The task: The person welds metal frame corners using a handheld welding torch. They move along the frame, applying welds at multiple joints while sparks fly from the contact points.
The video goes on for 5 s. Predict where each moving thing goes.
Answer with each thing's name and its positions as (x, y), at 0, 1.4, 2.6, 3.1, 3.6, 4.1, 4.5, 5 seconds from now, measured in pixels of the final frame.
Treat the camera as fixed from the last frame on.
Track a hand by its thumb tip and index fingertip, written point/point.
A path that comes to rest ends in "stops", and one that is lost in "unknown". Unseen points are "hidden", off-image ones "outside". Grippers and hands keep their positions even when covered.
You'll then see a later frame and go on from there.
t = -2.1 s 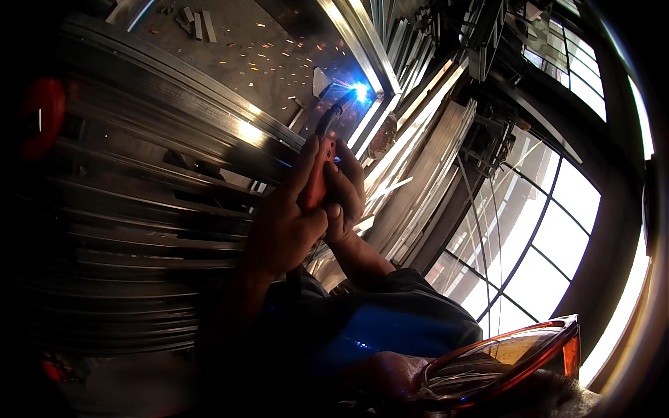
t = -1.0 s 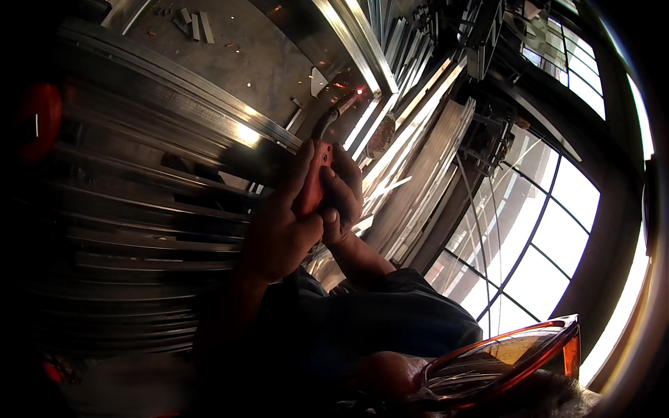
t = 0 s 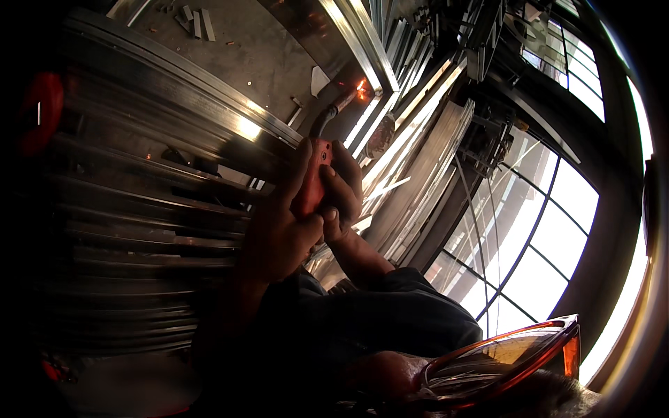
left hand: (308, 221)/(302, 141) (319, 220)/(305, 144) (320, 216)/(305, 142) (321, 216)/(306, 141) (321, 213)/(305, 144) (318, 215)/(302, 143) stops
right hand: (329, 215)/(323, 165) (339, 215)/(325, 165) (342, 208)/(324, 163) (341, 206)/(323, 163) stops

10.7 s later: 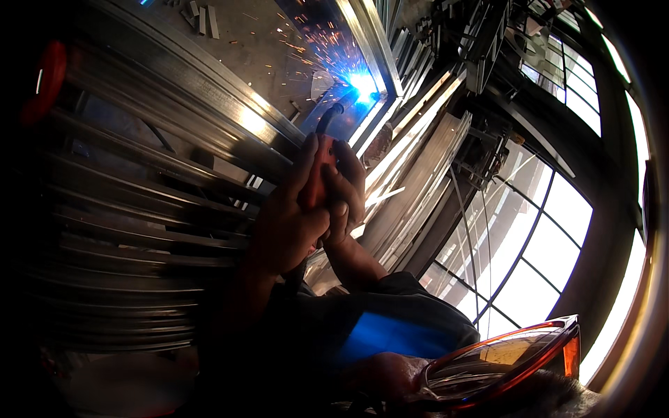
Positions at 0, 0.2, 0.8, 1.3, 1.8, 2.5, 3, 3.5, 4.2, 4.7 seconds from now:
red-handled welding torch: (321, 158) (322, 157) (318, 156) (321, 153) (315, 147) stops
left hand: (319, 218)/(308, 135) (320, 217)/(307, 135) (320, 213)/(309, 139) (323, 212)/(314, 135) (323, 197)/(304, 126) (320, 199)/(309, 127) (324, 198)/(312, 124) (324, 197)/(309, 124) (322, 200)/(308, 124) (322, 203)/(307, 127)
right hand: (339, 204)/(323, 163) (339, 204)/(324, 163) (338, 200)/(321, 161) (341, 198)/(325, 159) (337, 208)/(329, 154) (339, 209)/(326, 148) (340, 208)/(326, 149) (342, 208)/(325, 150) (339, 211)/(322, 152) (340, 216)/(321, 154)

